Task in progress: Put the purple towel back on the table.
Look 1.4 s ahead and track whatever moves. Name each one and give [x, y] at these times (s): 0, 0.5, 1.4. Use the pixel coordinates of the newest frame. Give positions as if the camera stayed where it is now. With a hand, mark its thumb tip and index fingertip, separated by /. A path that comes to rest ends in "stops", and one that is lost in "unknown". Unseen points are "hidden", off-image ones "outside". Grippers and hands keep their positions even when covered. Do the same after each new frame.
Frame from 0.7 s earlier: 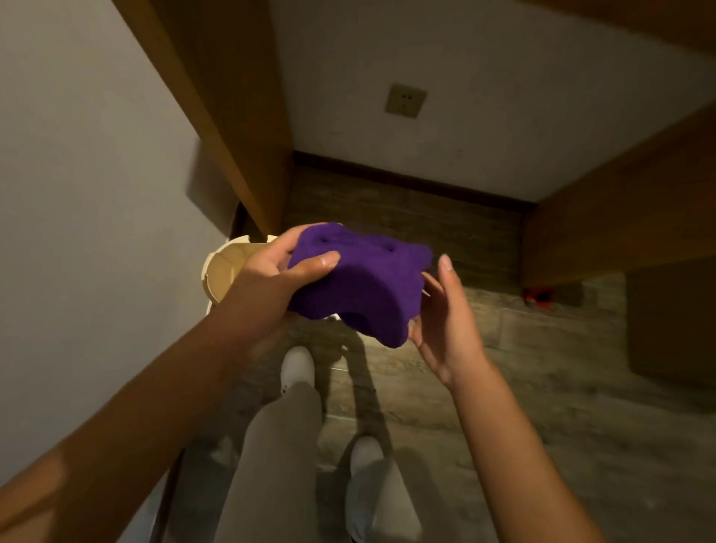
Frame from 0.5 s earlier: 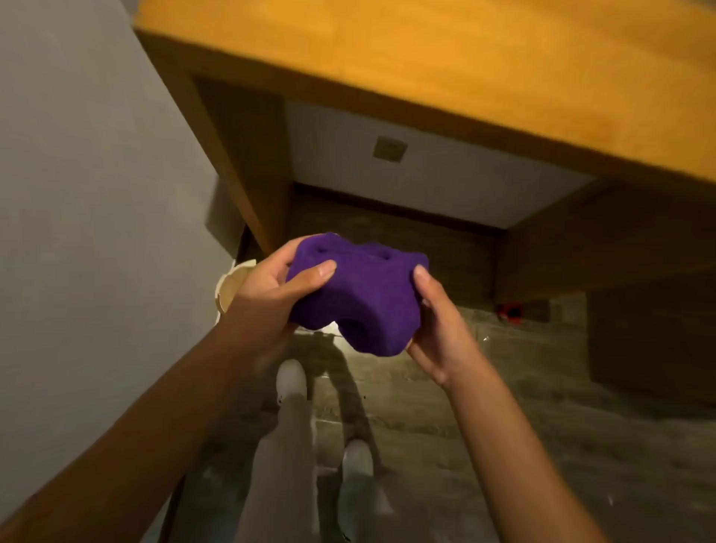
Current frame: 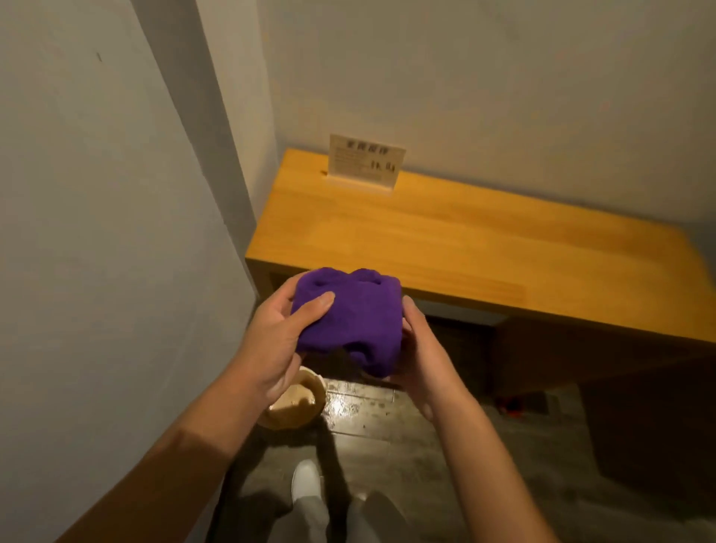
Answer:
purple towel: [351, 317] [342, 233] [337, 244]
left hand: [331, 297]/[333, 273] [315, 218]/[309, 204] [332, 242]/[324, 205]
right hand: [400, 295]/[367, 308] [361, 218]/[362, 211] [335, 228]/[341, 219]

